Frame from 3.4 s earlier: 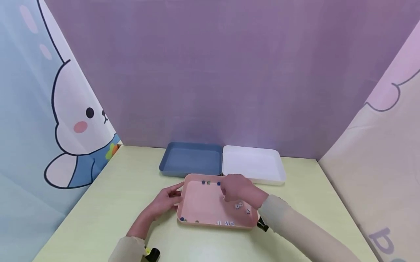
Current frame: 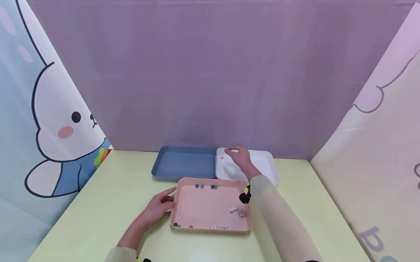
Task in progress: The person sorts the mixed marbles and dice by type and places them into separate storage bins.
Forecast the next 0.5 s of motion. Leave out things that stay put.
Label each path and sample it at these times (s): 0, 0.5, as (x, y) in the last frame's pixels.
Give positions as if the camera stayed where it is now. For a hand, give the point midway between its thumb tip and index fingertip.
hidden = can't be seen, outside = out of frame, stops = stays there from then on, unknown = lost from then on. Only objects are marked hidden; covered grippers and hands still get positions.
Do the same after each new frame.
right hand: (225, 151) (230, 170)

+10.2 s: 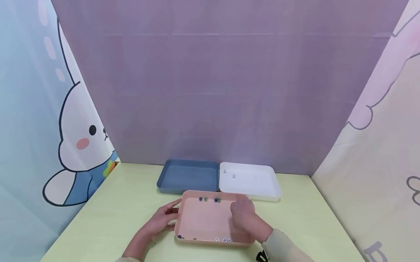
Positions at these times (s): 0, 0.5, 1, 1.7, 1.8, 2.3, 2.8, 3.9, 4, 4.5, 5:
small white die: hidden hidden hidden (226, 201) (227, 196) (234, 182) (241, 171) (247, 167) (247, 167) (246, 169) (243, 176)
right hand: (236, 217) (236, 215) (234, 215) (227, 201) (227, 198) (235, 183) (242, 172) (248, 167) stops

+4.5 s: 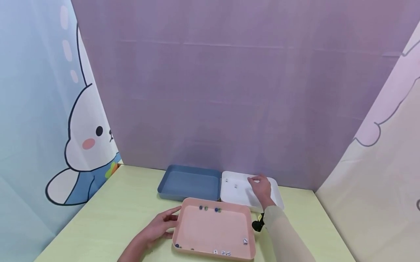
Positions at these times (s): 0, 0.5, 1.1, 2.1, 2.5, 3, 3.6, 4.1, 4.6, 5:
right hand: (250, 180) (250, 180) (247, 180) (237, 217) (240, 230) (242, 235) (245, 237) (244, 235) (242, 232) (243, 235)

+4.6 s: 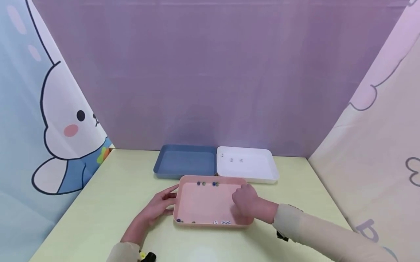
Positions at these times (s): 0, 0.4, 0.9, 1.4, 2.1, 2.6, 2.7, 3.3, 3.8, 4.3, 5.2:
small white die: hidden hidden (232, 202) (229, 188) (239, 166) (242, 159) (243, 158) (248, 153) (245, 161) stops
right hand: (241, 205) (242, 208) (231, 203) (228, 190) (239, 167) (243, 159) (244, 158) (249, 154) (249, 153) (242, 157) (219, 197)

